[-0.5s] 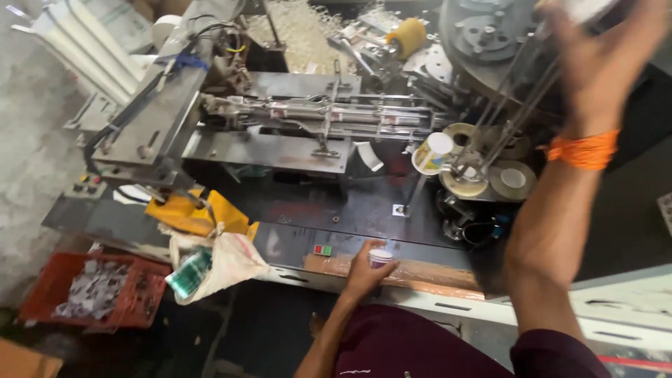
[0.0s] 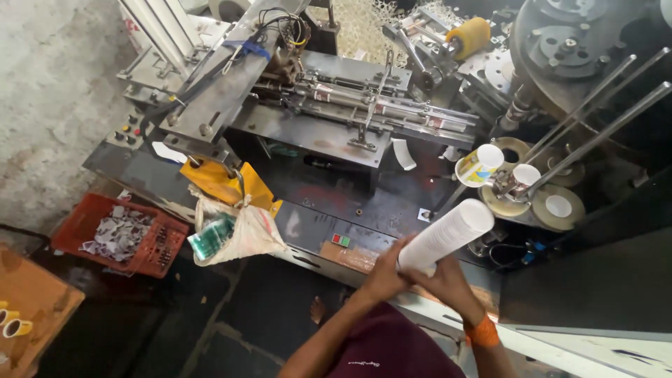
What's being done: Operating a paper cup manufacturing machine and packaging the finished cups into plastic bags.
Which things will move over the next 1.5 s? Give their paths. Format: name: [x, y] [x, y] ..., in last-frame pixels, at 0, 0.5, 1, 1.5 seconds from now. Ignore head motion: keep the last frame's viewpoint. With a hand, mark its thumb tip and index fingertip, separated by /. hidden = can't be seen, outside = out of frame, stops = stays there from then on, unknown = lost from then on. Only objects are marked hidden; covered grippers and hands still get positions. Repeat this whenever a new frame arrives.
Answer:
long stack of white paper cups: [443, 237] [398, 270] [432, 261] [449, 266]
left hand: [424, 277]/[413, 232] [377, 243]/[397, 230] [399, 257]/[397, 253] [410, 265]/[413, 255]
right hand: [407, 272]/[416, 241] [394, 258]/[395, 228] [457, 279]/[457, 254] [465, 285]/[469, 265]

